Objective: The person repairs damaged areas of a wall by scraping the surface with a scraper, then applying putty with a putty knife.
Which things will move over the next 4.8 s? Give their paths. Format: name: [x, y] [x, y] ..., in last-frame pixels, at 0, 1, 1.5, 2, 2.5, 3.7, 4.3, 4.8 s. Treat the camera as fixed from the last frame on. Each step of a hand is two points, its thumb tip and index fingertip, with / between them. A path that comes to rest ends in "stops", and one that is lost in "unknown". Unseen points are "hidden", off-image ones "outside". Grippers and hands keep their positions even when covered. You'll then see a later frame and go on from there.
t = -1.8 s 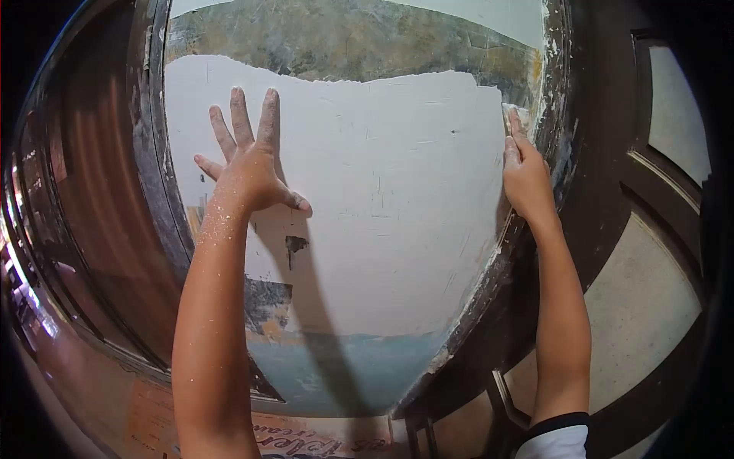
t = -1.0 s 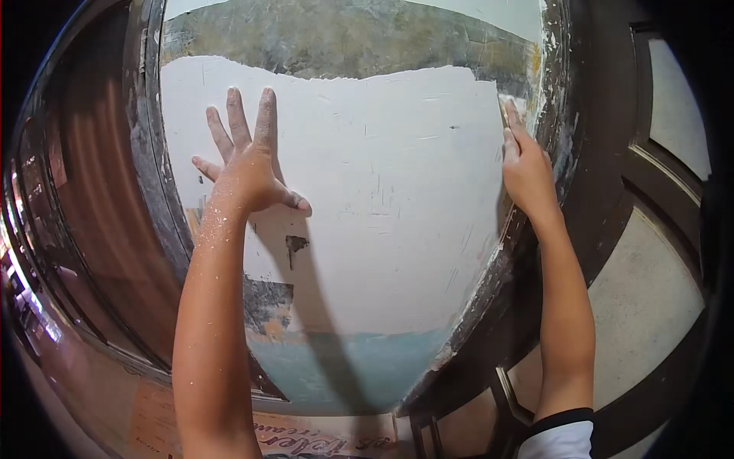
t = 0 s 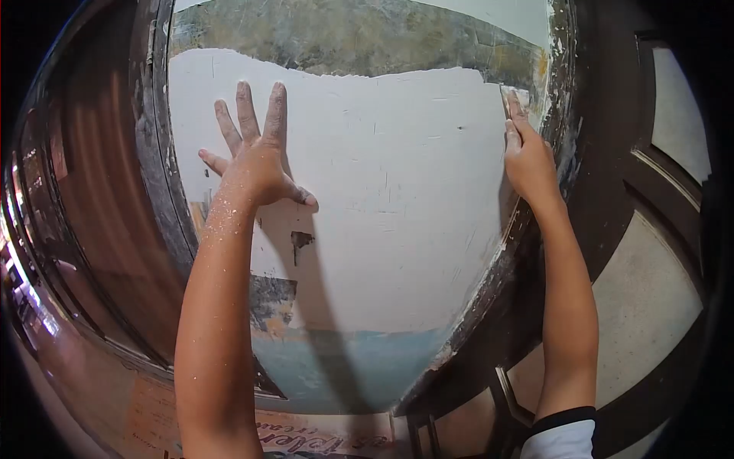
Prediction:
metal paint scraper: [517, 108] [515, 115] [512, 106] [508, 105] [504, 107] [501, 102] [501, 109] [496, 100]
right hand: [510, 129]/[509, 99] [509, 136]/[509, 106] [508, 127]/[506, 96] [504, 128]/[501, 98] [500, 130]/[497, 98] [497, 125]/[493, 94] [498, 134]/[493, 105] [492, 122]/[487, 103]

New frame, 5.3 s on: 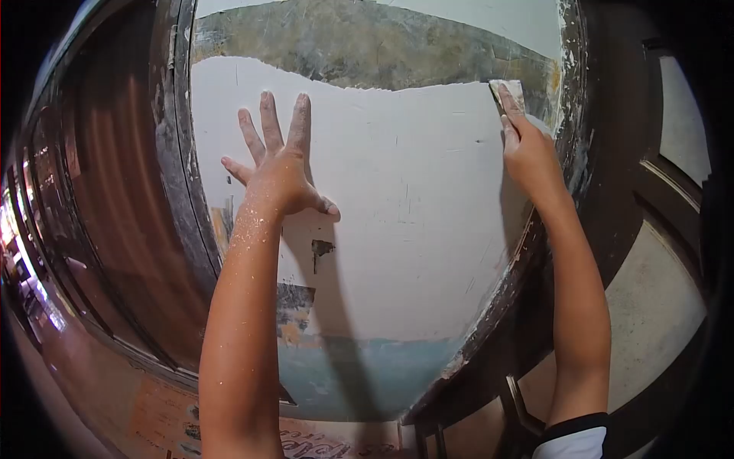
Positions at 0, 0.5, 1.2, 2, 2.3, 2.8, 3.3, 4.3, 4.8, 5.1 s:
metal paint scraper: [509, 100] [516, 124] [512, 123] [507, 110] [513, 123] [508, 114] [502, 107] [509, 120] [503, 115] [498, 103]
right hand: [507, 126]/[501, 95] [512, 147]/[508, 118] [508, 149]/[505, 114] [501, 131]/[496, 94] [508, 145]/[505, 107] [505, 142]/[499, 110] [499, 133]/[494, 99] [503, 144]/[499, 109] [499, 139]/[493, 105] [493, 128]/[487, 93]

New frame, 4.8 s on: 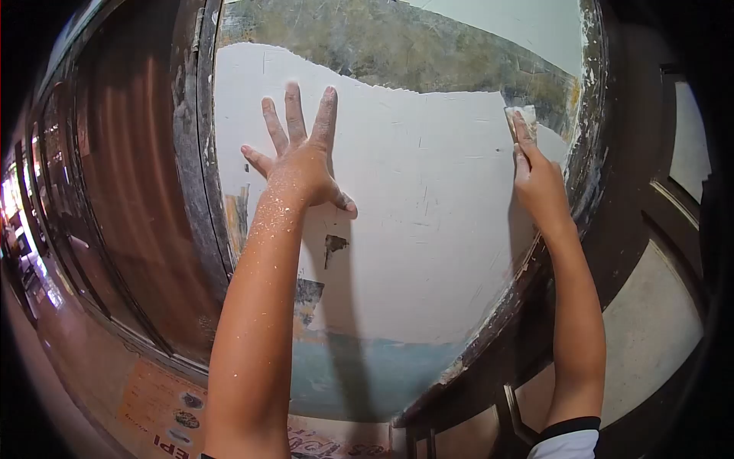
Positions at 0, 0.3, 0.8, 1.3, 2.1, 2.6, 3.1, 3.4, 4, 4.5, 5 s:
metal paint scraper: [523, 126] [520, 115] [527, 127] [522, 124] [515, 112] [519, 128] [512, 116] [510, 111] [514, 123] [506, 118] [501, 108]
right hand: [518, 149]/[514, 116] [513, 138]/[510, 104] [522, 152]/[517, 118] [521, 155]/[516, 121] [513, 138]/[508, 103] [516, 156]/[510, 119] [506, 143]/[502, 108] [507, 141]/[502, 105] [511, 153]/[504, 117] [505, 150]/[499, 111] [504, 140]/[496, 102]

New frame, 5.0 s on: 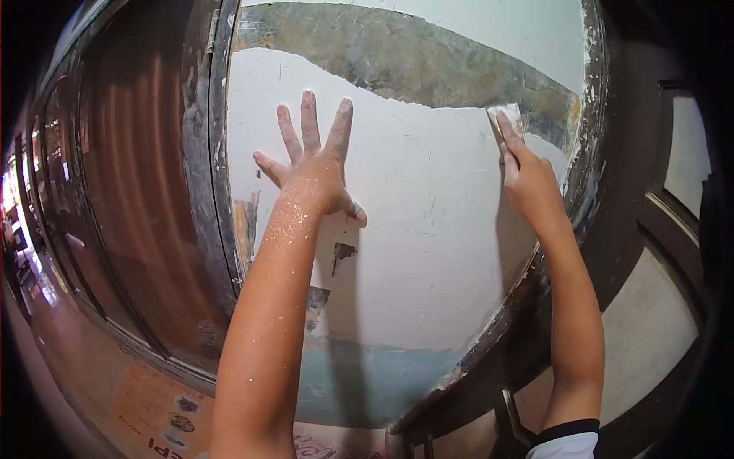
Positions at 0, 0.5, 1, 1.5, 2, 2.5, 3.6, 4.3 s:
right hand: [508, 154]/[502, 118] [505, 163]/[500, 129] [504, 165]/[497, 129] [501, 162]/[495, 130] [499, 160]/[492, 122] [503, 169]/[495, 132] [498, 159]/[486, 122] [495, 172]/[486, 133]

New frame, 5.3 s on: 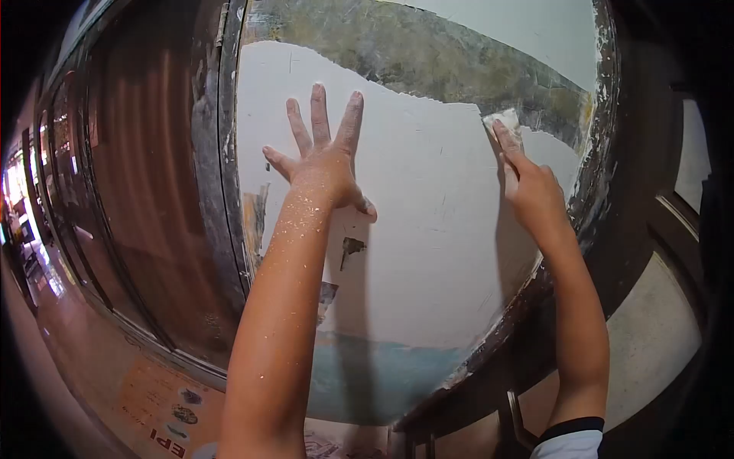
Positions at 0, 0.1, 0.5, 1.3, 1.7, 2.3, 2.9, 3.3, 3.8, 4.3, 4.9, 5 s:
metal paint scraper: [505, 130] [504, 127] [495, 115] [497, 122] [491, 115] [493, 122] [492, 125] [482, 118] [476, 121] [467, 111] [460, 125] [457, 118]
right hand: [503, 164]/[496, 125] [500, 159]/[493, 123] [500, 151]/[490, 113] [500, 160]/[487, 119] [493, 151]/[480, 113] [498, 161]/[482, 121] [497, 163]/[479, 121] [493, 159]/[471, 115] [482, 160]/[467, 119] [468, 150]/[455, 108] [456, 163]/[449, 119] [452, 154]/[446, 113]

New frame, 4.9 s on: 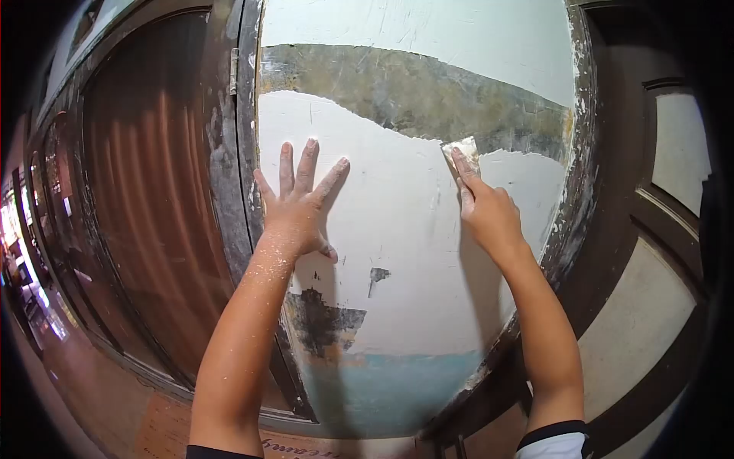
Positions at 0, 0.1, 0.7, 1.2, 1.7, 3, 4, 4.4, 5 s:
metal paint scraper: [463, 158] [460, 153] [449, 146] [442, 144] [424, 134] [349, 98] [318, 85] [310, 84] [297, 82]
right hand: [463, 193]/[453, 155] [459, 186]/[451, 149] [456, 181]/[443, 143] [449, 178]/[430, 145] [437, 167]/[410, 135] [379, 126]/[338, 103] [350, 103]/[310, 94] [343, 99]/[305, 94] [332, 95]/[292, 89]

